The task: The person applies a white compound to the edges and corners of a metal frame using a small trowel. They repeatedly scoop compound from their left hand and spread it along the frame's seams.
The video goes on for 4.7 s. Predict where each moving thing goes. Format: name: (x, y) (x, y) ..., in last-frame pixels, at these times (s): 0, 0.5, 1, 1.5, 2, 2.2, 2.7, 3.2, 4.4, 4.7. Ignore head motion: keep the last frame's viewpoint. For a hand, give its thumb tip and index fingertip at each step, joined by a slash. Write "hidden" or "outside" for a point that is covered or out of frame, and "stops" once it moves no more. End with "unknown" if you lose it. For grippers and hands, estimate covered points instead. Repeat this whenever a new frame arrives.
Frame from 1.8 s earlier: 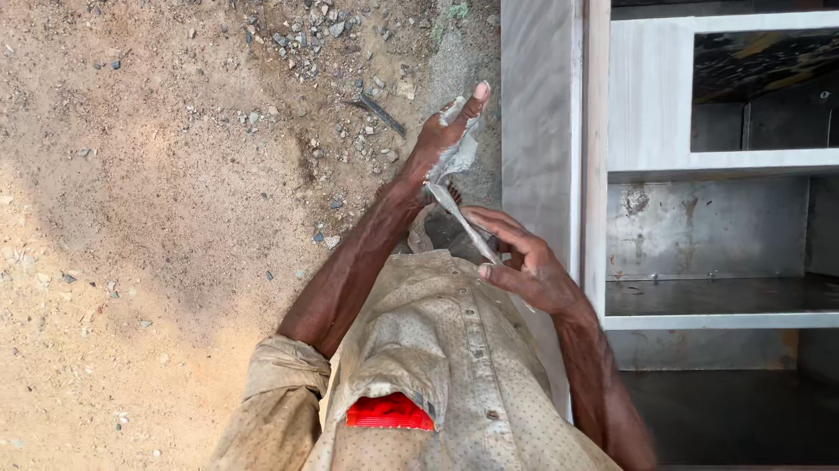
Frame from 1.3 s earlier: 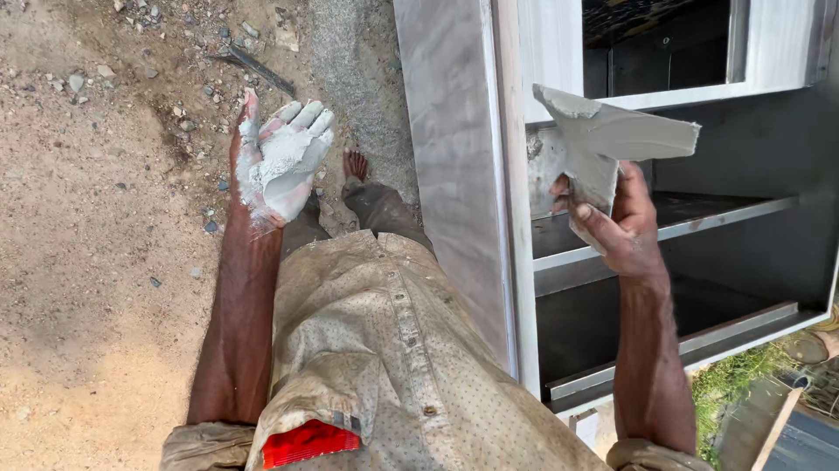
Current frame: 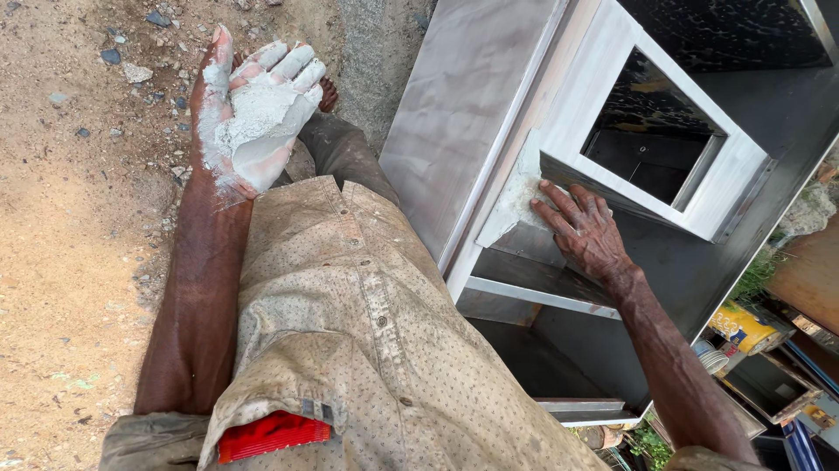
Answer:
flat metal putty trowel: (518, 196) (519, 198) (527, 187) (510, 196) (531, 208) (572, 175) (554, 160) (564, 147) (552, 128) (593, 145)
lump of white putty: (266, 118) (271, 124) (266, 125) (228, 140) (234, 151) (246, 136) (264, 144) (275, 139) (246, 128) (261, 132)
left hand: (211, 43)/(282, 51) (218, 55)/(285, 61) (209, 59)/(281, 59) (163, 85)/(240, 74) (176, 79)/(225, 108) (196, 77)/(254, 85) (202, 79)/(279, 72) (219, 73)/(294, 68) (177, 74)/(257, 61) (198, 63)/(278, 57)
right hand: (562, 238)/(536, 205) (563, 239)/(534, 203) (578, 231)/(548, 198) (560, 229)/(524, 205) (586, 237)/(550, 217) (608, 230)/(584, 189) (595, 201)/(573, 164) (614, 186)/(588, 151) (608, 147)/(570, 126) (647, 159)/(605, 140)

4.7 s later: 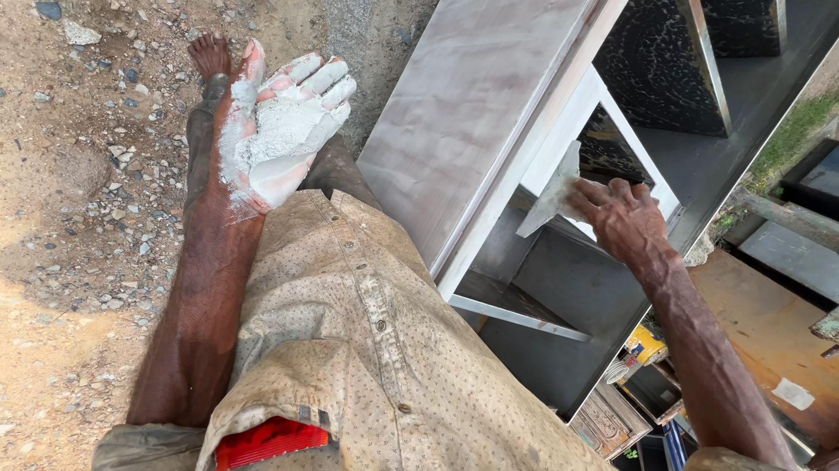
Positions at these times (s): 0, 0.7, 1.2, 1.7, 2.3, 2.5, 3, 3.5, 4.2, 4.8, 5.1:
flat metal putty trowel: (556, 194) (521, 201) (515, 199) (548, 198) (526, 196) (524, 193) (600, 181) (423, 128) (555, 80) outside outside
lump of white putty: (285, 131) (279, 130) (282, 130) (317, 130) (295, 139) (291, 138) (353, 144) (435, 61) outside outside hidden
left hand: (243, 54)/(315, 64) (237, 60)/(307, 67) (245, 55)/(276, 101) (290, 48)/(320, 90) (259, 68)/(303, 94) (253, 73)/(319, 78) (341, 83)/(385, 85) outside outside unknown
right hand: (596, 212)/(566, 191) (567, 235)/(533, 211) (561, 228)/(530, 206) (587, 247)/(570, 207) (566, 225)/(541, 201) (565, 223)/(538, 200) (593, 224)/(600, 178) (417, 201)/(463, 145) (541, 133)/(539, 80) outside outside

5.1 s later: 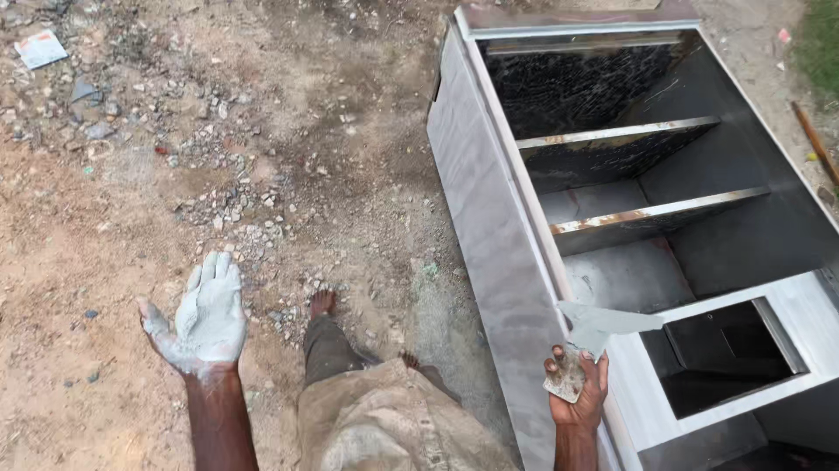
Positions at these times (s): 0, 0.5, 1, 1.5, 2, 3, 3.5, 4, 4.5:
flat metal putty trowel: (586, 340) (540, 408) outside (545, 435) (559, 401) outside outside (560, 434) (579, 404)
lump of white putty: (210, 314) (77, 226) (283, 155) (448, 176) (512, 150) (566, 294) (587, 411) (528, 356) (547, 366)
left hand: (137, 305)/(204, 256) outside/(82, 166) (298, 123)/(331, 133) (480, 131)/(491, 175) (558, 120)/(539, 167) (626, 296)/(599, 319) (625, 352)/(624, 389) (555, 305)/(585, 330) (583, 332)/(577, 343)
right hand: (585, 352)/(595, 341) (526, 416)/(546, 413) outside (511, 408)/(544, 449) (527, 372)/(558, 411) outside outside (568, 465)/(563, 429) (590, 438)/(580, 393)

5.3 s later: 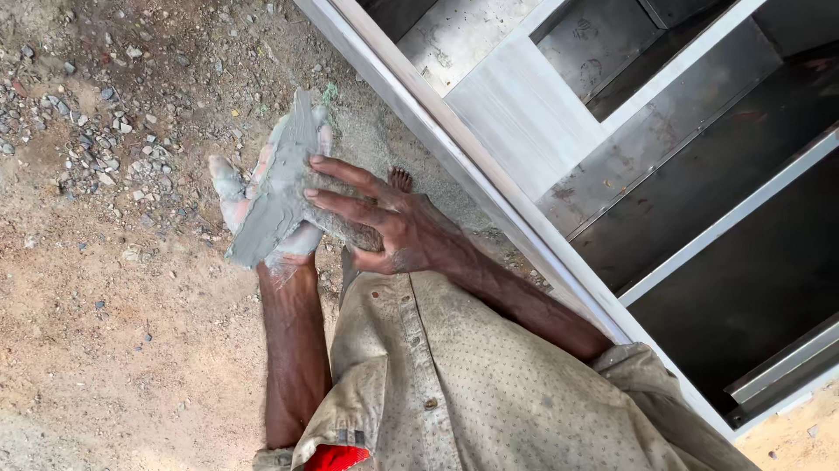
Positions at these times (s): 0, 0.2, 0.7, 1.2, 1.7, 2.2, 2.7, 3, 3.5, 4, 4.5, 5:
flat metal putty trowel: (295, 194) (304, 253) (350, 277) (494, 201) (540, 178) (546, 175) (547, 167) (549, 165) (517, 183) (518, 177) (533, 111) (521, 114)
lump of white putty: (273, 203) (280, 259) (317, 212) (285, 288) (335, 324) (375, 332) (373, 337) (371, 339) (361, 350) (359, 353) (363, 346) (370, 339)
left hand: (200, 170)/(272, 127) (202, 246)/(259, 178) (277, 178)/(322, 181) (226, 276)/(267, 244) (286, 324)/(309, 293) (331, 340)/(347, 302) (329, 342)/(348, 319) (330, 347)/(344, 313) (325, 362)/(335, 329) (321, 361)/(337, 340) (317, 352)/(338, 325) (330, 346)/(337, 317)
right hand: (351, 251)/(321, 191) (359, 305)/(324, 258) (393, 308)/(373, 251) (512, 261)/(489, 208) (622, 160)/(549, 172) (610, 153)/(554, 173) (619, 148)/(557, 160) (614, 142)/(560, 163) (567, 160)/(525, 179) (564, 156)/(526, 173) (613, 102)/(548, 110) (579, 78)/(529, 105)

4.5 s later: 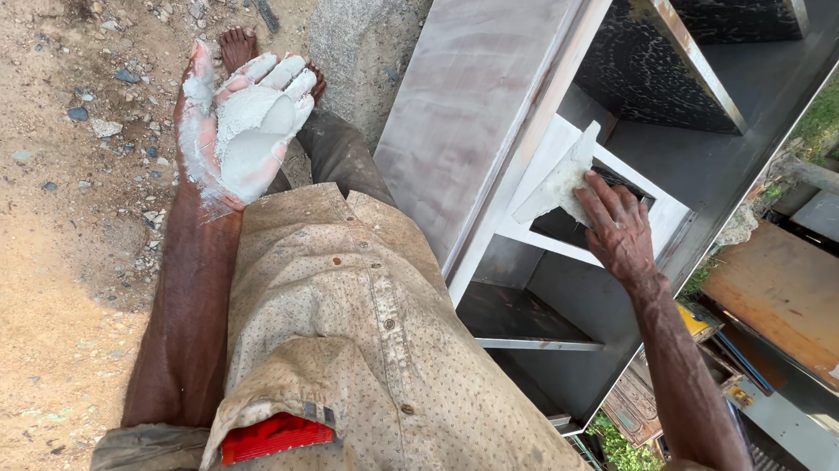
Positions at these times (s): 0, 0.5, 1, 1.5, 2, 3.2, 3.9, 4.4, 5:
flat metal putty trowel: (561, 183) (540, 172) (540, 160) (552, 148) (545, 143) (592, 108) (592, 87) (582, 93) (608, 100)
lump of white putty: (254, 131) (271, 138) (282, 141) (273, 134) (257, 131) (320, 127) (313, 120) (291, 120) (323, 117)
left hand: (183, 46)/(259, 70) (198, 68)/(286, 65) (217, 80)/(289, 78) (205, 66)/(281, 64) (183, 68)/(259, 72) (268, 56)/(331, 60) (257, 44)/(323, 51) (224, 49)/(295, 52) (272, 42)/(337, 49)
right hand: (591, 235)/(576, 195) (581, 201)/(557, 176) (583, 200)/(557, 167) (600, 176)/(567, 154) (593, 168)/(560, 150) (636, 143)/(611, 115) (646, 113)/(610, 96) (639, 110)/(598, 98) (661, 133)/(624, 110)

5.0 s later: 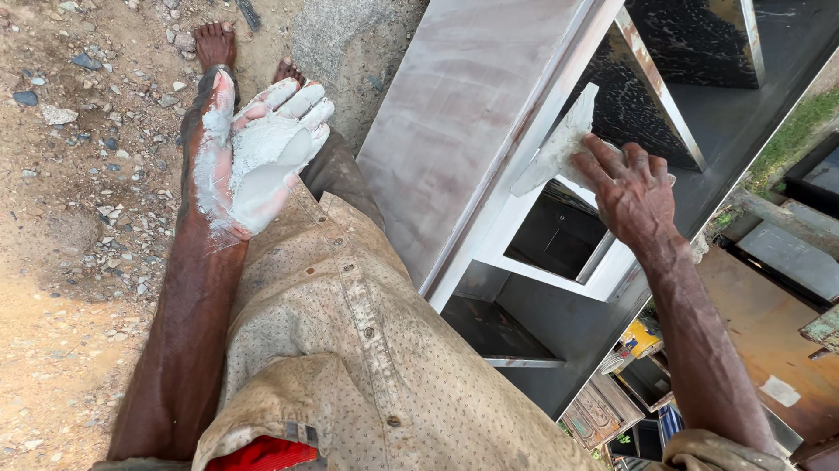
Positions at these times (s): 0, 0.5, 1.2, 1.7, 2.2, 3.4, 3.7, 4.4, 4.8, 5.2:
flat metal putty trowel: (564, 148) (523, 180) (570, 217) (488, 220) (493, 89) (639, 244) (513, 166) outside (550, 10) (431, 180)
lump of white putty: (269, 157) (240, 162) (294, 169) (383, 167) outside outside outside outside outside outside
left hand: (211, 83)/(289, 85) (172, 98)/(254, 92) (249, 101)/(319, 100) (334, 73)/(448, 93) unknown
right hand: (609, 185)/(577, 160) (572, 214)/(539, 189) (612, 246)/(582, 214) (471, 266)/(477, 212) (453, 168)/(507, 92) (637, 221)/(616, 248) (530, 104)/(495, 163) outside outside/(551, 11) (436, 131)/(426, 181)

